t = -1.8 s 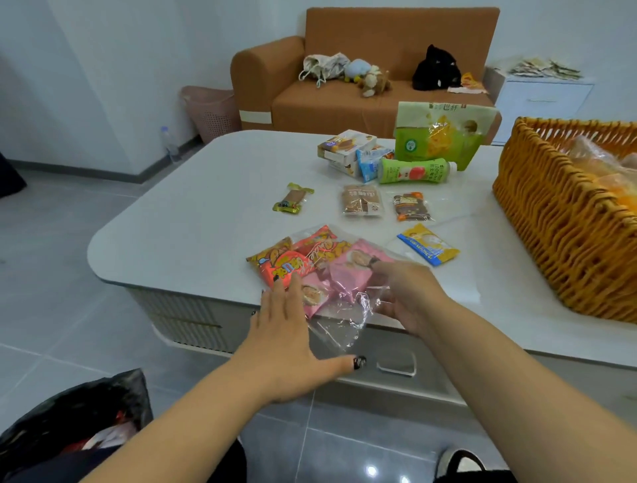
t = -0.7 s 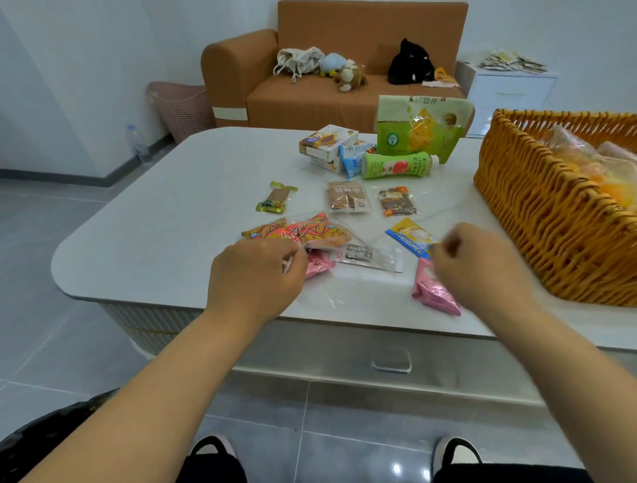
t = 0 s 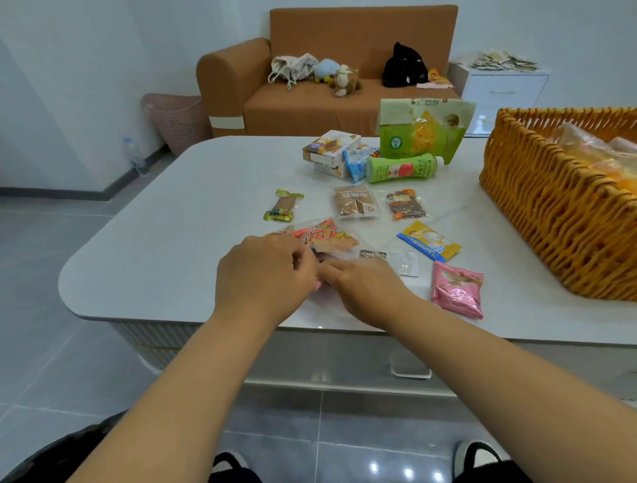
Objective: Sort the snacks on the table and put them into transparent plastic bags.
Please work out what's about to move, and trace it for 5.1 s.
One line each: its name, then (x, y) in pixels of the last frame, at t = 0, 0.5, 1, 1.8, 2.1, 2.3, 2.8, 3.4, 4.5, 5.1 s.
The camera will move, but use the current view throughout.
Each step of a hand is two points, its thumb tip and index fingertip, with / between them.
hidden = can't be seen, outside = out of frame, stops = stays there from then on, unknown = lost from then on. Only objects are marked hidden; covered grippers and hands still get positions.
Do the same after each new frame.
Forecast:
transparent plastic bag with red-orange snack packs: (320, 249) (325, 254) (319, 250) (306, 245) (316, 250) (322, 251) (336, 270) (361, 296) (386, 288) (416, 309)
pink snack packet: (318, 274) (450, 242) (438, 257) stops
clear packet of brown hawthorn slices: (355, 202) (355, 202) (355, 202) (409, 186) (468, 291) (430, 352) (402, 299) (368, 307) (428, 295) (415, 299)
left hand: (302, 243)/(295, 272) (294, 244)/(292, 270) (300, 248)/(297, 276) (333, 268)/(342, 239) (344, 262)/(344, 267) (337, 257)/(338, 282) (370, 297)/(353, 320) (359, 240)/(363, 243) (336, 256)/(350, 269) (378, 261)/(390, 269)
right hand: (348, 294)/(324, 284) (456, 263)/(446, 237) (400, 208)/(395, 195) (402, 210)/(408, 189) (456, 274)/(444, 268) (420, 325)/(415, 327) (386, 314)/(381, 310) (378, 313)/(370, 301) (444, 293)/(432, 279) (408, 310)/(396, 298)

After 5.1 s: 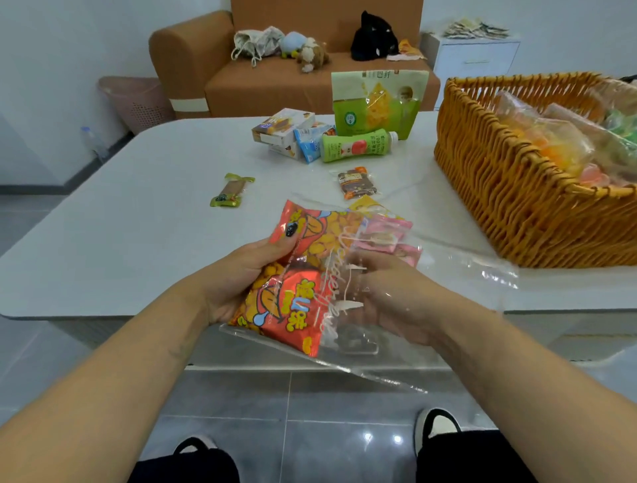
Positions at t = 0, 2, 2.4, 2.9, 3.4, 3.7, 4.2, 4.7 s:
transparent plastic bag with red-orange snack packs: (338, 289) (253, 242) (266, 245) (273, 242) (262, 241) stops
pink snack packet: (403, 256) (403, 256) (403, 256) (403, 256) (403, 256) (403, 256) (393, 272) (248, 417)
pink snack packet: (383, 233) (383, 233) (383, 233) (383, 233) (383, 196) (389, 262) (394, 249) (300, 316)
left hand: (297, 242)/(318, 250) (214, 288)/(213, 280) (231, 286)/(242, 268) (267, 266)/(268, 243) (281, 267)/(272, 278) (278, 257)/(269, 268) (268, 272)/(259, 285) (283, 326)/(262, 328)
right hand: (330, 290)/(319, 279) (271, 264)/(266, 249) (328, 299)/(315, 287) (368, 229)/(416, 240) (384, 201)/(389, 201) (389, 244)/(399, 254) (378, 250)/(399, 247) (298, 314)/(302, 298)

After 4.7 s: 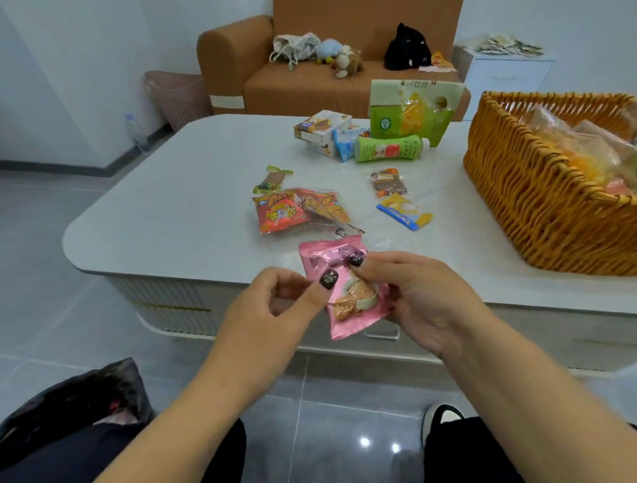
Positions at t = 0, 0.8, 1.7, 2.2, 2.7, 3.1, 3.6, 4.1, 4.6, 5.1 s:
transparent plastic bag with red-orange snack packs: (311, 224) (311, 224) (304, 233) (316, 234) (312, 234) stops
pink snack packet: (358, 304) (323, 299) (316, 277) (331, 275) (323, 269) (318, 272) (332, 275) (344, 255) (336, 236) (329, 239)
pink snack packet: (343, 286) (323, 281) (292, 268) (316, 254) (304, 248) (295, 250) (297, 249) (290, 248) stops
left hand: (349, 277)/(321, 285) (302, 298)/(292, 252) (290, 251)/(294, 250) (302, 264)/(310, 263) (305, 270)/(310, 271) (298, 272)/(299, 271) (301, 273)/(304, 275) (296, 277)/(298, 274) (326, 277)/(320, 285) (342, 309)/(280, 247)
right hand: (349, 278)/(352, 267) (334, 278)/(330, 272) (311, 263)/(313, 264) (317, 263)/(323, 261) (322, 264)/(320, 267) (324, 262)/(327, 257) (327, 265)/(313, 246) (359, 256)/(348, 245) (324, 246)/(348, 233) (334, 254)/(342, 241)

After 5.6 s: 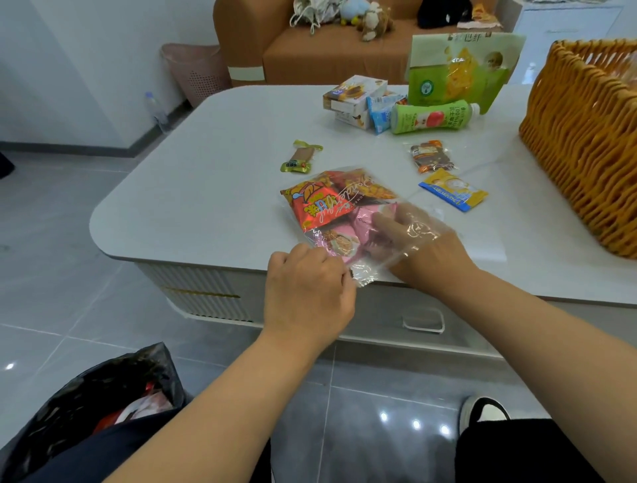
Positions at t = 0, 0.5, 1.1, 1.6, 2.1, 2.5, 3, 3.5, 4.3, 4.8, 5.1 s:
transparent plastic bag with red-orange snack packs: (348, 219) (350, 218) (349, 220) (345, 218) (351, 207) (351, 206) (351, 209) (350, 209) (360, 217) (366, 217) (367, 203)
pink snack packet: (372, 221) (367, 224) (378, 221) (379, 219) (386, 218) stops
dark snack packet with orange corners: (431, 156) (431, 156) (431, 156) (431, 156) (431, 156) (431, 156) (431, 156) (431, 156) (429, 150) (430, 142) (456, 108)
clear sachet with black label: (416, 211) (416, 211) (416, 211) (416, 211) (416, 211) (427, 213) (436, 214) (442, 215) (447, 225) stops
left hand: (339, 270)/(330, 289) (339, 276)/(331, 283) (324, 273)/(313, 221) (319, 269)/(308, 218) (365, 252)/(355, 213) (365, 230)/(363, 202) (370, 276)/(356, 216) (400, 252)/(369, 217) (331, 165)/(325, 177) (348, 166)/(323, 144) (399, 193)/(363, 150)
right hand: (371, 238)/(377, 225) (371, 240)/(367, 250) (347, 259)/(354, 255) (358, 239)/(360, 244) (457, 199)/(447, 209) (433, 189)/(425, 191) (427, 225)/(422, 182) (436, 222)/(445, 225) (420, 146)/(457, 150) (422, 153)/(446, 140) (443, 119)/(454, 108)

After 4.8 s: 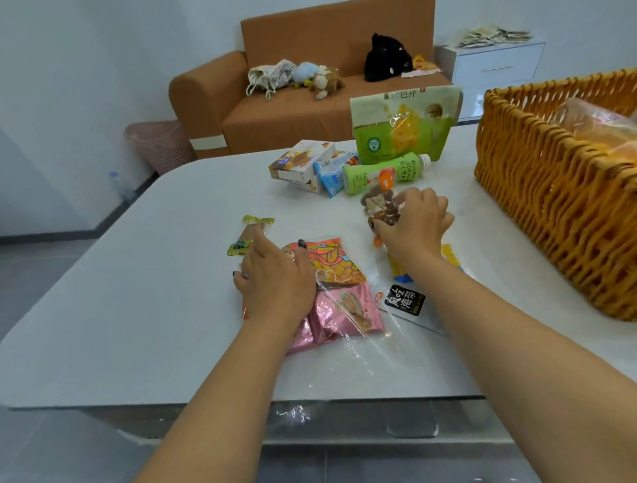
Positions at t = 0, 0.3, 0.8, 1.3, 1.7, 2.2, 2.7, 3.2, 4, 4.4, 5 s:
transparent plastic bag with red-orange snack packs: (323, 304) (313, 301) (303, 310) (303, 329) (296, 323) (290, 319) (294, 326) (298, 322) (298, 322) (296, 320) (299, 312)
dark snack packet with orange corners: (382, 206) (393, 181) (425, 456) (347, 386) (318, 349) (301, 337) stops
yellow and blue snack packet: (423, 263) (423, 263) (423, 263) (423, 263) (423, 263) (423, 263) (423, 263) (423, 263) (411, 253) outside (342, 323)
left hand: (292, 250)/(262, 228) (347, 286)/(300, 237) (287, 431)/(282, 353) (258, 394)/(254, 415) (261, 402)/(260, 416) (273, 396)/(273, 410) (278, 390)/(280, 396) (284, 385)/(285, 390) (305, 398)/(297, 368) (288, 380)/(287, 377) (287, 389)/(285, 384)
right hand: (376, 218)/(399, 201) (383, 192)/(392, 180) (427, 431)/(409, 408) (360, 371)/(346, 363) (310, 369)/(311, 363) (315, 338)/(300, 348) (377, 416)/(392, 455) (398, 297)/(419, 278) (422, 240)/(427, 248) outside (344, 339)/(339, 329)

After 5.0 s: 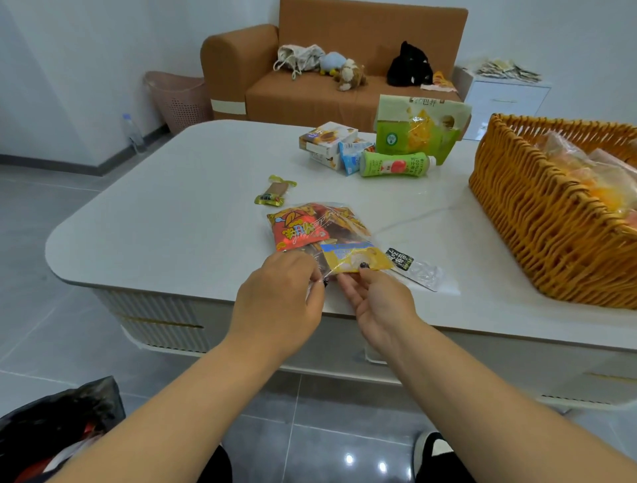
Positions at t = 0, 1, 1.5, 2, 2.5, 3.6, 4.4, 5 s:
yellow and blue snack packet: (355, 258) (353, 237) stops
small brown snack in green-edged wrapper: (276, 191) (276, 191) (280, 189) (275, 190) (236, 196) (352, 335) (324, 250) (320, 241)
left hand: (317, 285)/(314, 283) (285, 217)/(278, 204) (277, 189)/(256, 201) (276, 200)/(253, 199) (240, 210)/(228, 211) (299, 308)/(303, 282) (311, 282)/(318, 277) (313, 274)/(320, 276)
right hand: (354, 270)/(352, 262) (368, 281)/(389, 310) (406, 294)/(415, 299) (410, 285)/(432, 296) (401, 265)/(418, 289) (359, 339)/(357, 332) (329, 270)/(334, 257) (338, 273)/(326, 273)

